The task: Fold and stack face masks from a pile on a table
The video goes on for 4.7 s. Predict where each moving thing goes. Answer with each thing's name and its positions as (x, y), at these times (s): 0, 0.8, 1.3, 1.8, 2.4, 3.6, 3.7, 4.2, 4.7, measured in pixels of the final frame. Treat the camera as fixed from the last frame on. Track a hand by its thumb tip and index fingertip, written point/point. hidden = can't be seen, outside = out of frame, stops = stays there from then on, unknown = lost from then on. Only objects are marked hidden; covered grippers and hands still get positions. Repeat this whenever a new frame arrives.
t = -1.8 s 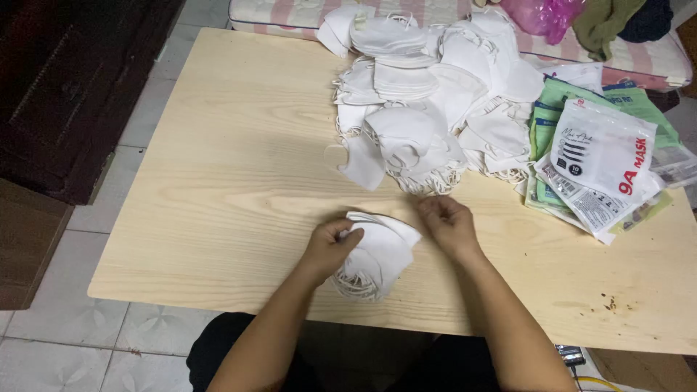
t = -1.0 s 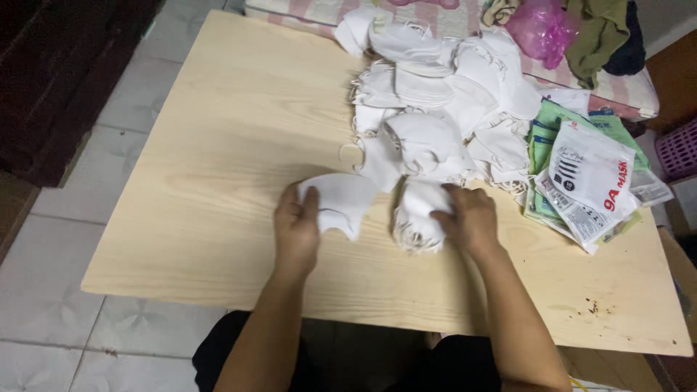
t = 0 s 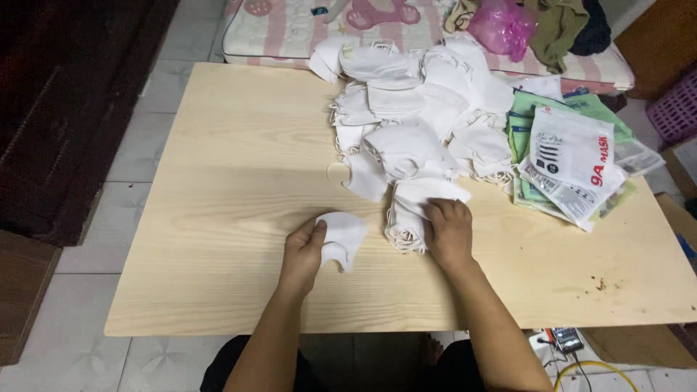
stack of white face masks: (341, 237) (389, 255) (391, 258) (392, 259) (391, 262) (382, 258) stops
bundle of white face masks: (417, 211) (431, 198) stops
left hand: (320, 219)/(330, 213) (357, 234)/(367, 229) (368, 232)/(380, 234) (370, 235)/(385, 240) (366, 235)/(379, 236) (364, 232)/(372, 233) (361, 230)/(369, 232) (359, 227)/(367, 230) (358, 230)/(368, 235)
right hand: (424, 222)/(424, 208) (422, 233)/(423, 229) (409, 241)/(411, 232) (403, 243)/(405, 233) (401, 243)/(403, 237) (431, 217)/(429, 210) (439, 209)/(436, 200) (409, 239)/(399, 230) (406, 240)/(397, 230)

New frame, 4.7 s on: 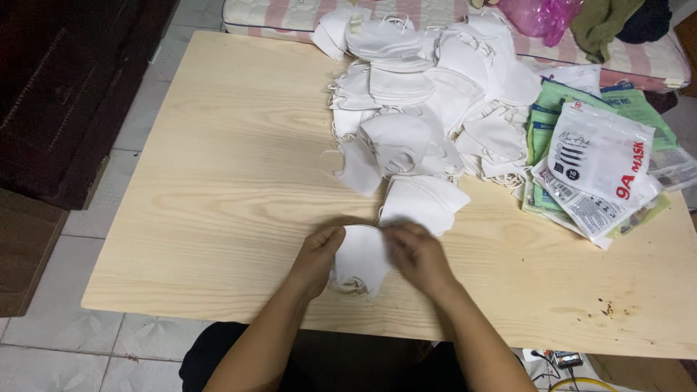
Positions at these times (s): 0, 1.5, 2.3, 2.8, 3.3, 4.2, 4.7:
left hand: (342, 228)/(354, 234) (343, 223)/(352, 219) (347, 230)/(354, 228) (348, 231)/(355, 229) (343, 228)/(351, 229) (354, 234)/(360, 232) (340, 229)/(344, 227)
right hand: (390, 245)/(381, 233) (397, 253)/(392, 245) (394, 236)/(390, 224) (425, 220)/(422, 212) (390, 252)/(387, 245) (420, 221)/(423, 213) (430, 235)/(431, 225)

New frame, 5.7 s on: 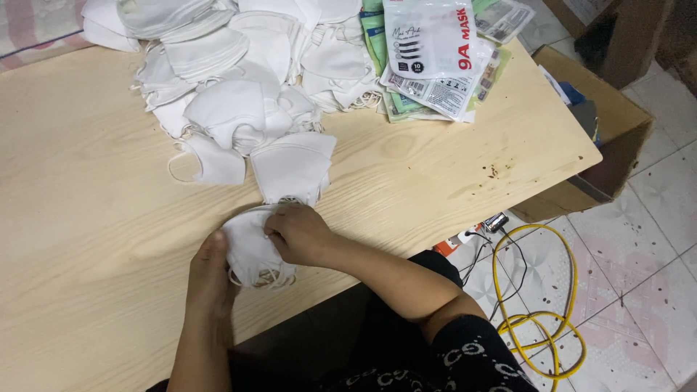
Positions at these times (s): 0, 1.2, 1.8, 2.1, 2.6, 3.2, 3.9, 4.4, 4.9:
stack of white face masks: (257, 246) (257, 258) (265, 254) (264, 253) (256, 256) (271, 250) (272, 249) (267, 256) (264, 248)
left hand: (221, 231)/(231, 225) (211, 234)/(234, 229) (236, 235)/(241, 234) (226, 234)/(229, 227) (217, 240)/(218, 228) (226, 235)/(243, 222) (231, 235)/(244, 224) (229, 230)/(244, 222) (226, 232)/(241, 222)
right hand: (270, 232)/(271, 233) (287, 206)/(282, 199) (290, 190)/(288, 165) (298, 190)/(300, 151) (302, 184)/(301, 172) (280, 221)/(279, 217) (303, 183)/(310, 147) (291, 198)/(290, 196) (268, 217)/(272, 219)

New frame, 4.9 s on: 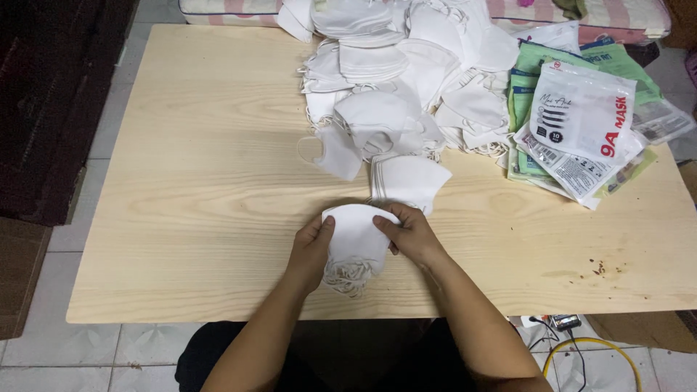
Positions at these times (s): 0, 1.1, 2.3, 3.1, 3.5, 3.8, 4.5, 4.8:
right hand: (372, 217)/(373, 221) (434, 184)/(436, 173) (394, 217)/(396, 209) (394, 219)/(395, 211) (394, 210)/(397, 201) (411, 193)/(435, 160) (418, 200)/(422, 195) (388, 217)/(392, 214)

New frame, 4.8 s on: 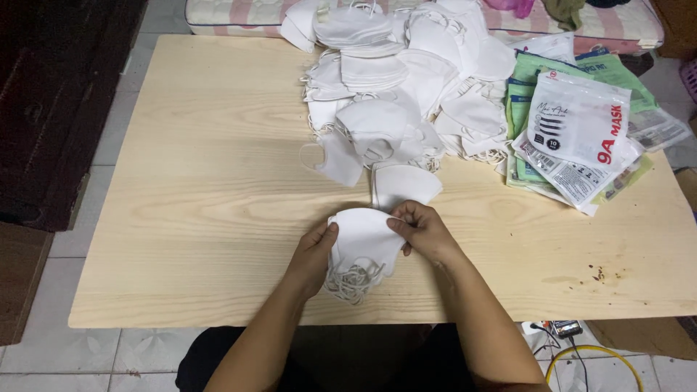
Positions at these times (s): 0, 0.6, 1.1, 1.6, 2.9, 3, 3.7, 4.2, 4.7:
bundle of white face masks: (404, 185) (404, 185) (400, 193) (396, 186) (396, 186) (396, 186) (396, 186) (389, 195) (391, 191)
left hand: (334, 224)/(347, 222) (342, 229)/(352, 226) (342, 230)/(352, 226) (338, 228)/(347, 224) (340, 220)/(349, 218) (340, 227)/(347, 225) (342, 236)/(351, 219) (346, 242)/(353, 229) (344, 229)/(351, 239)
right hand: (389, 222)/(392, 220) (407, 203)/(432, 172) (434, 188)/(441, 184) (409, 211)/(418, 203) (386, 224)/(387, 218) (386, 224)/(388, 218) (414, 198)/(428, 179) (436, 191)/(441, 188) (408, 194)/(420, 189)

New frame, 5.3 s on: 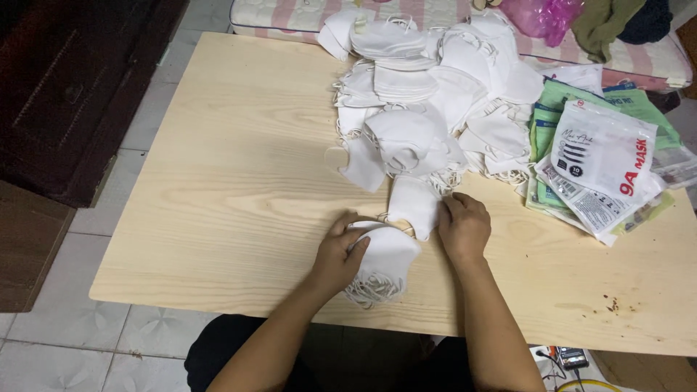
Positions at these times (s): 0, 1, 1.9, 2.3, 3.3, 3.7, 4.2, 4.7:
stack of white face masks: (382, 258) (382, 255) (378, 254) (368, 263) (368, 257) (379, 255) (357, 222) (373, 239)
bundle of white face masks: (414, 204) (414, 204) (441, 196) (414, 239) (416, 233) (379, 264) (369, 267) (430, 209)
left hand: (365, 233)/(373, 226) (362, 230)/(374, 227) (350, 224)/(363, 219) (348, 223)/(361, 218) (349, 222)/(360, 219) (361, 233)/(368, 226) (330, 214)/(334, 204) (350, 222)/(356, 213)
right hand: (443, 205)/(446, 200) (410, 228)/(411, 226) (470, 200)/(479, 195) (439, 224)/(444, 211) (442, 216)/(444, 209) (407, 231)/(407, 225) (374, 269)/(381, 232) (436, 216)/(454, 178)

